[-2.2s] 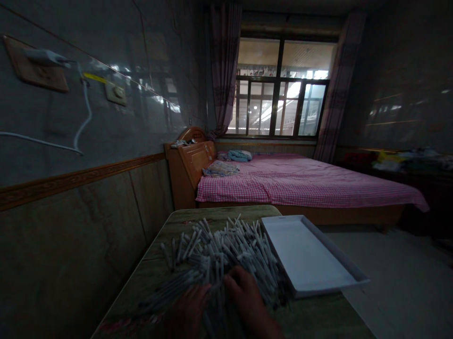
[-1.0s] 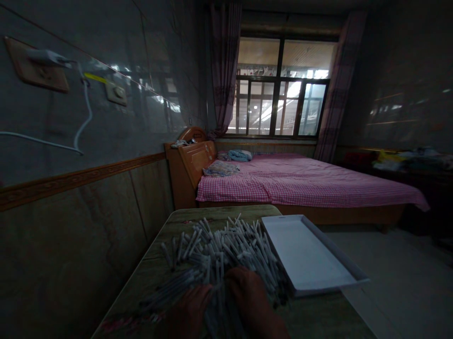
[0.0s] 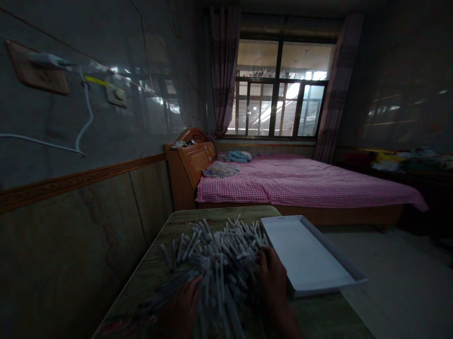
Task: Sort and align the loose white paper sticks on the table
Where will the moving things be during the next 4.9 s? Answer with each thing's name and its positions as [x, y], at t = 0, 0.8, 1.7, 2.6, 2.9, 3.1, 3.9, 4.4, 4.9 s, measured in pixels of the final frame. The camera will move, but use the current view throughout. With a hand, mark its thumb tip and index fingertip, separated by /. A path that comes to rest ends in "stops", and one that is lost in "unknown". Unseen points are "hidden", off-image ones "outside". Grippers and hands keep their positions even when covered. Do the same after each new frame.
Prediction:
small bunch of white paper sticks: hidden hidden hidden hidden hidden hidden [207, 265] [193, 281] [189, 287]
left hand: [196, 288]/[201, 281] [203, 294]/[213, 286] [172, 282]/[177, 275] [173, 292]/[173, 286] [173, 291]/[177, 285] [175, 285]/[182, 280] [180, 281]/[178, 274] [191, 279]/[199, 279] [177, 275]/[190, 288]
right hand: [263, 253]/[258, 252] [223, 289]/[215, 278] [245, 270]/[241, 272] [237, 277]/[231, 281] [238, 276]/[233, 281] [239, 275]/[233, 279] [229, 271]/[225, 284] [214, 292]/[207, 298] [204, 306]/[197, 306]

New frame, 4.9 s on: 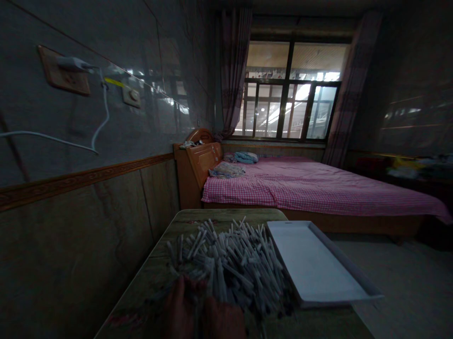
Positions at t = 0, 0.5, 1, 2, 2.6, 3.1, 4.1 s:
left hand: [181, 275]/[193, 288] [201, 283]/[206, 281] [213, 295]/[217, 288] [213, 300]/[219, 290] [211, 297]/[218, 291] [214, 298]/[218, 290] [211, 296]/[218, 290]
right hand: [206, 308]/[200, 308] [244, 270]/[239, 263] [233, 273]/[232, 284] [235, 279]/[235, 284] [237, 281]/[230, 274] stops

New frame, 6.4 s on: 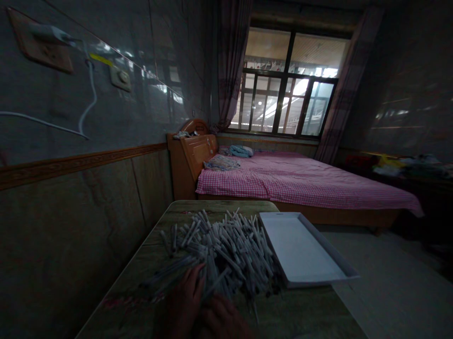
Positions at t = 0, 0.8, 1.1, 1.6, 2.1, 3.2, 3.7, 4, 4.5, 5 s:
small bunch of white paper sticks: hidden hidden hidden hidden hidden [215, 272] [194, 270] stops
left hand: [197, 277]/[205, 268] [170, 266]/[176, 266] [175, 275]/[175, 277] [172, 275]/[175, 271] [179, 269]/[188, 268] [199, 277]/[204, 273] [198, 269]/[203, 267] [203, 271]/[206, 272] [202, 272]/[205, 274] [207, 271]/[205, 273]
right hand: [194, 337]/[193, 336] [190, 321]/[198, 307] [191, 308]/[199, 304] [191, 318]/[204, 317] [193, 319]/[203, 323] [229, 280]/[224, 266] [216, 287]/[216, 292] [221, 283]/[220, 292] [221, 278]/[218, 296] [222, 278]/[220, 290]

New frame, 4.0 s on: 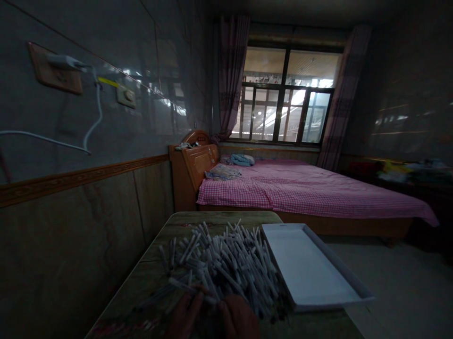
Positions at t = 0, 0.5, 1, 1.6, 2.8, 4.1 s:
right hand: [222, 304]/[221, 314] [222, 298]/[219, 319] [224, 298]/[221, 312] [224, 300]/[220, 303] [226, 306]/[219, 304] [231, 302]/[223, 303]

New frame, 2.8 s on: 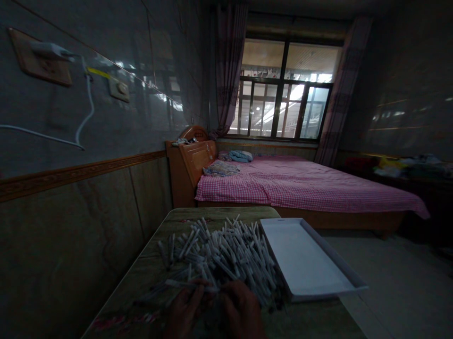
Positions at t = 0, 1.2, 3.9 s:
small bunch of white paper sticks: [193, 286] hidden [189, 296]
right hand: [225, 298]/[219, 297] [230, 295]/[222, 295] [180, 307]/[190, 311]

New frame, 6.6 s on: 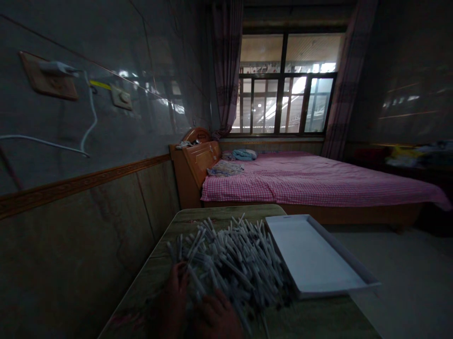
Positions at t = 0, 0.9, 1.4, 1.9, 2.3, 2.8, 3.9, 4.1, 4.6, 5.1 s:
small bunch of white paper sticks: hidden hidden [176, 279] [191, 278] stops
right hand: [188, 325]/[192, 320] [197, 316]/[200, 317] [182, 337]/[188, 335] [219, 298]/[216, 298] [222, 290]/[223, 303] [230, 285]/[227, 296] [230, 287]/[224, 289] stops

